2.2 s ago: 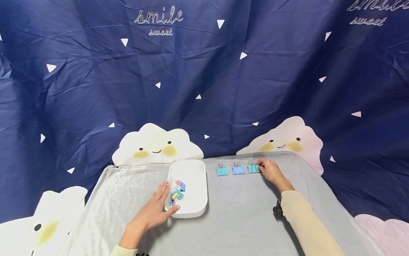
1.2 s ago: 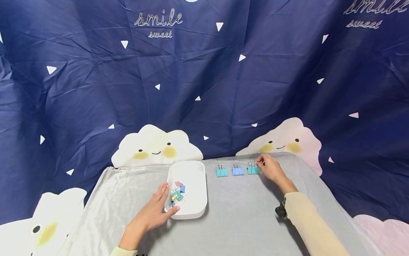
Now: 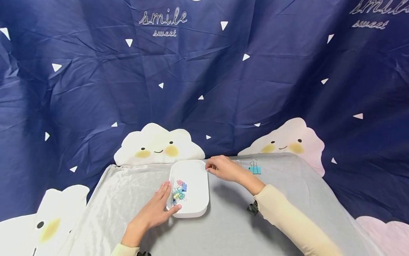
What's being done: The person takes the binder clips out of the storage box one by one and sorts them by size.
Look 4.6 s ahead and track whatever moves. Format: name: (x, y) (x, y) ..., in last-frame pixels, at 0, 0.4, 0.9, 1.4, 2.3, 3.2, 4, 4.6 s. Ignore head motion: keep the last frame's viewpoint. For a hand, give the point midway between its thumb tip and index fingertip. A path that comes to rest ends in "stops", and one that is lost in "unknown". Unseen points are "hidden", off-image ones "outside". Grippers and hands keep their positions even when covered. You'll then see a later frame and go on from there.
small yellow binder clip: (177, 196) (177, 196) (177, 196) (178, 198) hidden (185, 185) (191, 180) (208, 175)
right hand: (211, 170) (194, 180) (180, 192) (182, 203) (184, 193) (189, 183) (197, 178) (214, 172)

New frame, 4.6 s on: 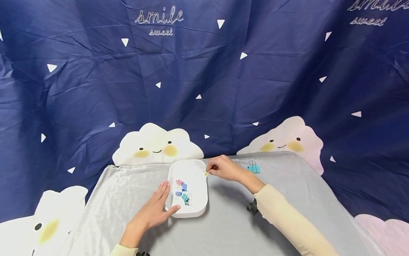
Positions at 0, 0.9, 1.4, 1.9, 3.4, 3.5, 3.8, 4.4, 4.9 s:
small yellow binder clip: (206, 174) (222, 177) (223, 179) stops
right hand: (213, 172) (230, 176) (230, 179) (232, 180) (230, 174) (229, 172) (222, 169) (199, 171) (186, 176)

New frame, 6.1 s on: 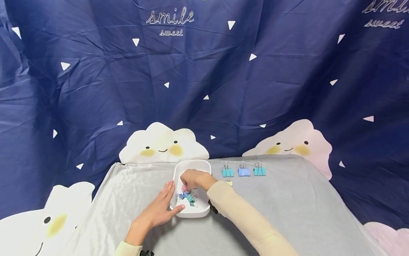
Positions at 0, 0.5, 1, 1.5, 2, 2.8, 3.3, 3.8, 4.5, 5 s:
medium pink binder clip: (185, 188) (185, 184) (187, 181) (187, 176) (188, 176) (201, 170) (214, 169) (226, 170) (241, 174) (246, 179)
right hand: (192, 189) (192, 183) (191, 178) (192, 175) (194, 173) (208, 167) (220, 166) (233, 168) (248, 173) (253, 178)

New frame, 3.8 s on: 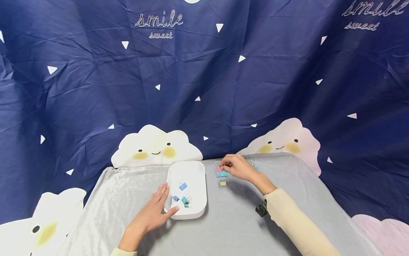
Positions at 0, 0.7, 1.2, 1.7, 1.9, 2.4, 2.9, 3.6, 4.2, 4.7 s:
medium pink binder clip: (219, 170) (234, 174) (239, 178) (241, 181) stops
right hand: (226, 167) (241, 172) (246, 177) (248, 180) (248, 180) (248, 180) (247, 175) (230, 175) (227, 182) (227, 184)

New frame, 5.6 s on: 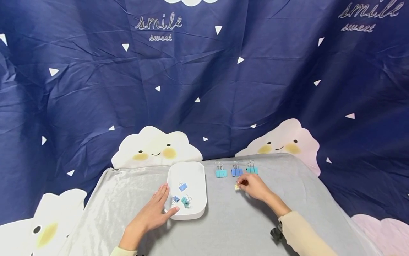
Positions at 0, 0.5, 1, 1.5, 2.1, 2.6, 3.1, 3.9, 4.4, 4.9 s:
small yellow binder clip: (237, 187) (242, 194) stops
right hand: (243, 185) (249, 192) (249, 194) (249, 193) (239, 176) (209, 168) (189, 174) (188, 192) (189, 187) (188, 185)

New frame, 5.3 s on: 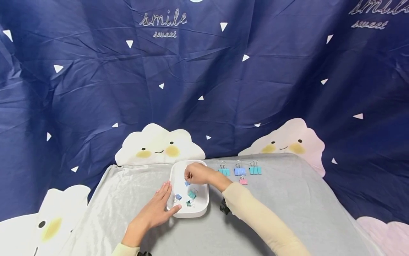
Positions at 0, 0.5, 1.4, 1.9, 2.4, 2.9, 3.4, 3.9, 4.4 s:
medium blue binder clip: (187, 183) (195, 179) (220, 175) (224, 180) (225, 182) stops
right hand: (193, 180) (201, 176) (226, 173) (231, 179) (231, 181) (229, 181) (229, 180) (220, 168) (196, 177)

